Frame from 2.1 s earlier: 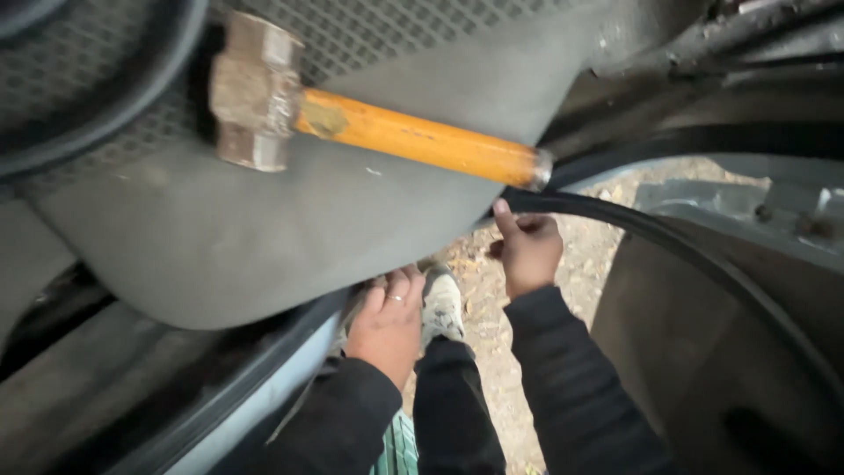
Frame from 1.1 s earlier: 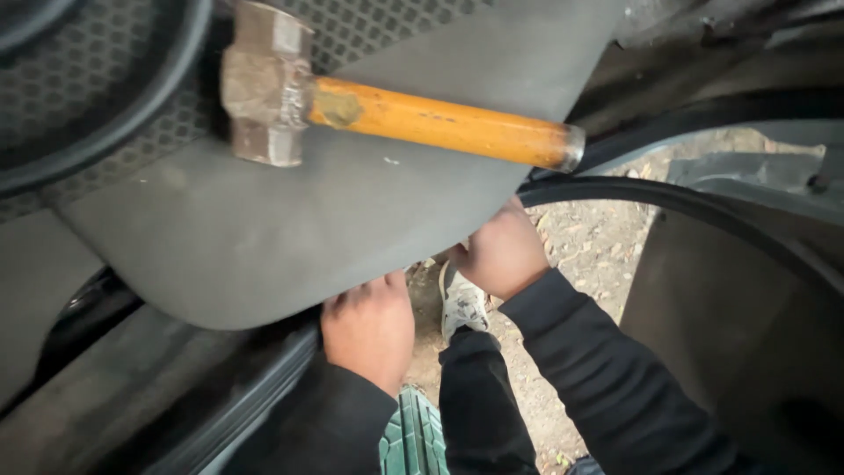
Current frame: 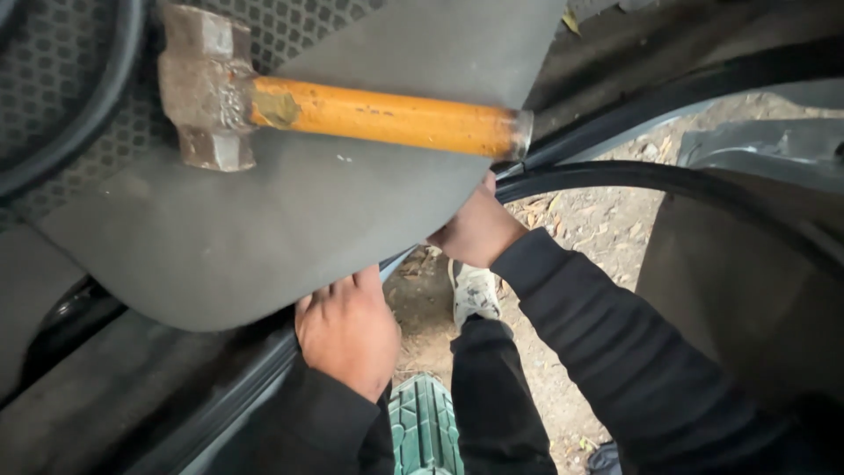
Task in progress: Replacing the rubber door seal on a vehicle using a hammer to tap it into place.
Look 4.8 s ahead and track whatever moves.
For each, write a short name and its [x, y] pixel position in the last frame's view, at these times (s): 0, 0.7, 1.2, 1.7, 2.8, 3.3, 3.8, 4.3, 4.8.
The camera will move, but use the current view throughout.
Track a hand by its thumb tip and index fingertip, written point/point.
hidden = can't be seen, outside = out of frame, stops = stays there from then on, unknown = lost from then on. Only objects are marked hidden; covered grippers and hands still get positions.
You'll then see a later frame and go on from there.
black rubber door seal: [522, 185] [494, 192] [483, 200] [485, 202] [374, 252] [467, 188] [467, 199] [463, 223] [452, 224]
left hand: [370, 292]/[360, 253] [371, 283]/[376, 257] [370, 291]/[374, 267] [364, 299]/[363, 267] [359, 308]/[345, 261] [377, 299]/[363, 264] [379, 299]/[371, 254] [396, 252]/[394, 237] [385, 258]/[380, 242]
right hand: [421, 240]/[402, 201] [390, 264]/[378, 230] [399, 261]/[378, 245] [384, 272]/[368, 228] [335, 166]/[298, 96] [517, 205]/[515, 215] [485, 205]/[492, 181] [435, 241]/[442, 223] [423, 243]/[436, 227]

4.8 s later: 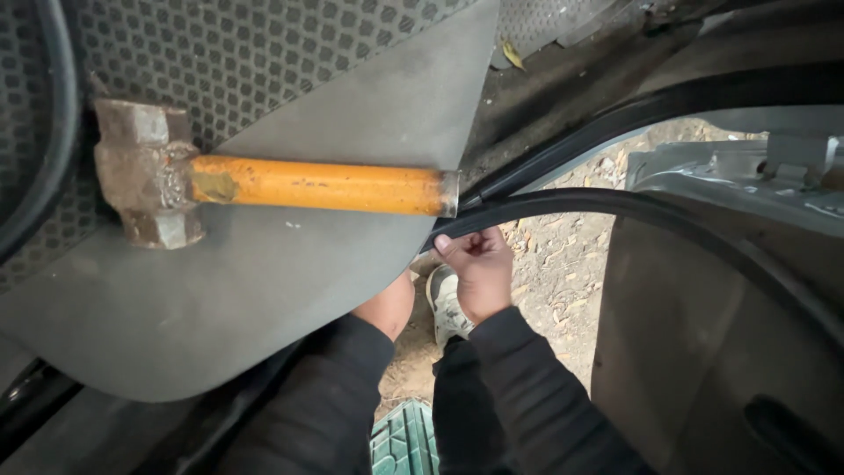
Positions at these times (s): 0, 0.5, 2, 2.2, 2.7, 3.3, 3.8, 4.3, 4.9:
small sledgehammer with orange handle: [248, 181] [248, 181] [432, 293] [427, 301] [424, 301] [459, 315] [438, 313] [428, 299] [448, 290]
black rubber door seal: [468, 222] [454, 212] [516, 197] [520, 186] [518, 202] [487, 214] [488, 226] [483, 223] [472, 218]
left hand: [405, 253]/[401, 238] [395, 247]/[392, 232] [357, 321]/[351, 261] [359, 319]/[350, 258] [349, 321]/[341, 258] [378, 315]/[381, 262] [367, 316]/[370, 288] [366, 317]/[363, 300] [368, 315]/[375, 268]
right hand: [441, 239]/[454, 225] [430, 229]/[440, 218] [424, 316]/[431, 323] [412, 322]/[429, 316] [408, 324]/[421, 329] [433, 317]/[449, 320] [421, 319]/[442, 321] [415, 317]/[436, 319] [432, 305]/[452, 295]

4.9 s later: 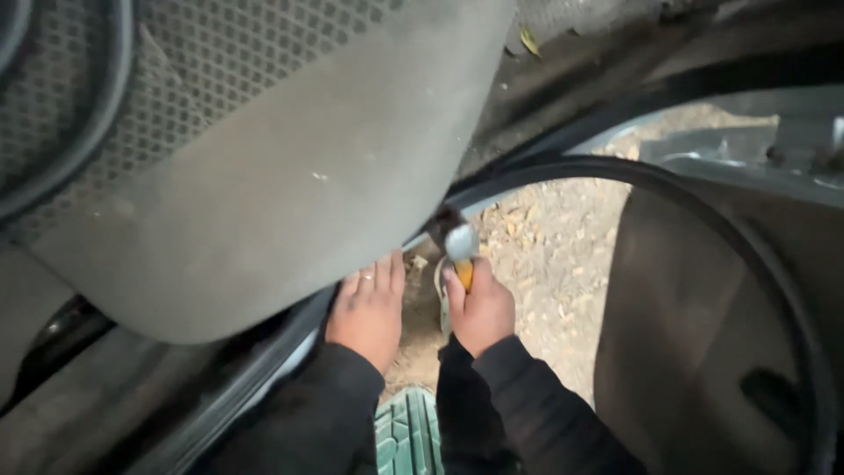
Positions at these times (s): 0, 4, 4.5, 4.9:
black rubber door seal: [475, 193] [444, 181] [444, 191] [439, 216]
left hand: [388, 304]/[387, 256] [519, 280]/[518, 260] [573, 236]/[559, 194] [561, 197]/[549, 154]

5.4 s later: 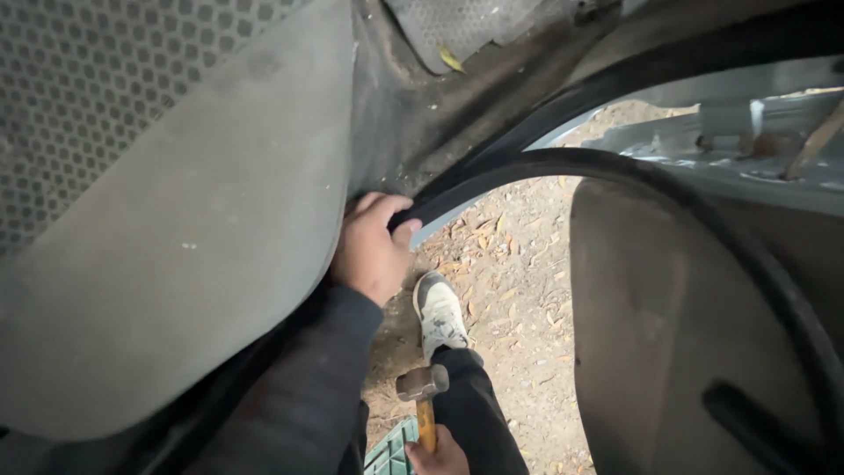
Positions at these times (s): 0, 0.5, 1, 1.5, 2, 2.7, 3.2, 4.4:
small sledgehammer with orange handle: [425, 410] [427, 402] [439, 394] [515, 346] [478, 331] [437, 361] [346, 464] [378, 203]
black rubber door seal: [435, 202] [456, 201] [456, 211] [570, 224] [570, 221] [564, 196] [546, 200] [517, 237]
left hand: [418, 228]/[410, 199] [448, 222]/[430, 196] [433, 249]/[420, 218] [402, 367]/[396, 310] [385, 385]/[367, 321] [306, 423]/[293, 370] outside/[153, 426] [345, 387]/[340, 346]
right hand: [410, 446]/[421, 440] [414, 438]/[425, 430] [423, 421]/[434, 416] [501, 367]/[495, 377] [467, 335]/[476, 324] [428, 385]/[436, 377] outside/[379, 437] [446, 316]/[443, 296]

